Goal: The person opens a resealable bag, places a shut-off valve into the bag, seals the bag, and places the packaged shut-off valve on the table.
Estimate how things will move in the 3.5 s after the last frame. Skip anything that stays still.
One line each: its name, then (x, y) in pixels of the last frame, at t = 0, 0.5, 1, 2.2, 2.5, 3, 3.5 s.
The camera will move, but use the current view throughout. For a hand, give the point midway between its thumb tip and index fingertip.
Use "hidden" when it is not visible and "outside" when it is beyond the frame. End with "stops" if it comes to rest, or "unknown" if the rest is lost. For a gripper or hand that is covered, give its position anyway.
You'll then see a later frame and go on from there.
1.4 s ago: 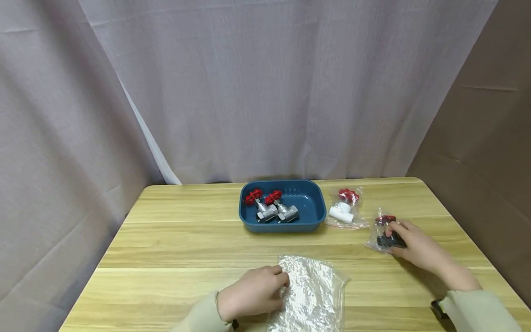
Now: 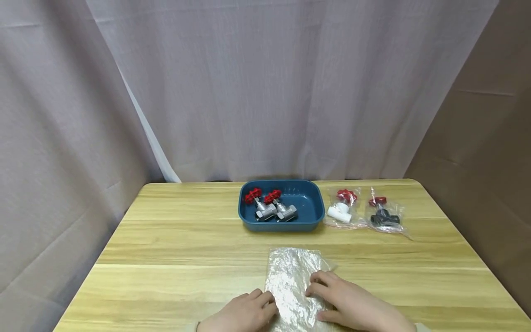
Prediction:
clear resealable bag: (295, 289) (283, 269) (285, 250) (291, 252) (290, 253) (290, 254) (294, 240)
left hand: (283, 319) (272, 304) (270, 259) (281, 239) (287, 242) (288, 251) (283, 263)
right hand: (317, 304) (308, 280) (312, 245) (310, 237) (308, 237) (308, 238) (324, 218)

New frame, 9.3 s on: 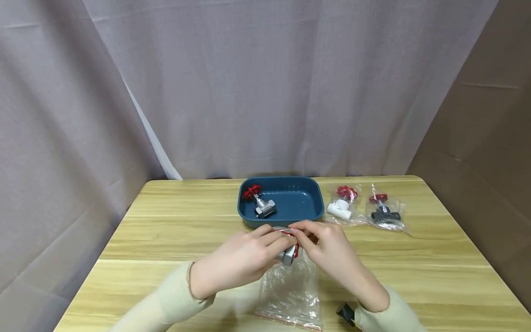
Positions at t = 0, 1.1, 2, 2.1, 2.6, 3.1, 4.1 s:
silver valve with red handwheel: (289, 252) hidden (283, 263) (283, 263) (277, 254) (275, 251) (278, 254)
clear resealable bag: (290, 258) (286, 275) (282, 263) (282, 263) (279, 255) (273, 254) (278, 256)
left hand: (295, 246) (295, 253) (296, 253) (295, 254) (280, 243) (254, 242) (260, 253)
right hand: (300, 229) (284, 242) (283, 237) (283, 236) (287, 235) (290, 267) (314, 257)

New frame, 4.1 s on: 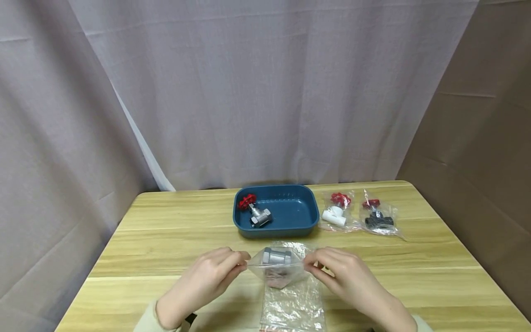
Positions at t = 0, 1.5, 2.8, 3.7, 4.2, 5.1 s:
left hand: (257, 263) (257, 261) (261, 263) (265, 265) (268, 263) (269, 260)
right hand: (312, 265) (307, 269) (300, 267) (293, 266) (292, 267) (307, 266)

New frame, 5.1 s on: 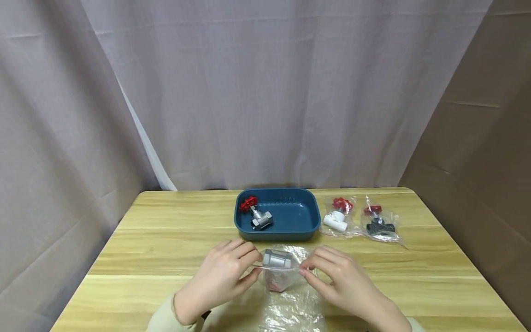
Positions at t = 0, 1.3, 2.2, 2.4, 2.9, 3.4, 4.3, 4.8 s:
left hand: (269, 264) (294, 270) (286, 269) (280, 267) (273, 266) (263, 262) (262, 266) (262, 267)

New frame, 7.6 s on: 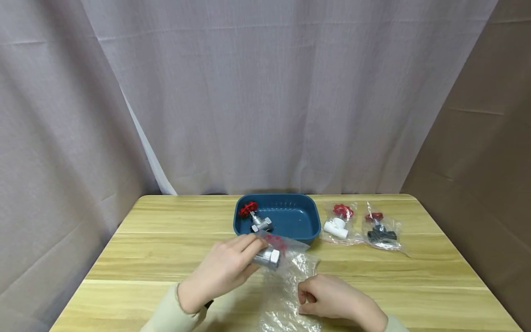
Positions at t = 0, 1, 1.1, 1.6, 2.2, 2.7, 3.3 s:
silver valve with red handwheel: (270, 253) (206, 217) (206, 216) (208, 227) (208, 232) stops
clear resealable bag: (276, 253) (209, 219) (208, 220) (209, 227) (208, 231) stops
left hand: (271, 252) (215, 220) (215, 219) (212, 229) (216, 240) (244, 260) outside
right hand: (310, 307) (310, 304) (310, 304) (310, 305) (310, 305) (309, 306) outside

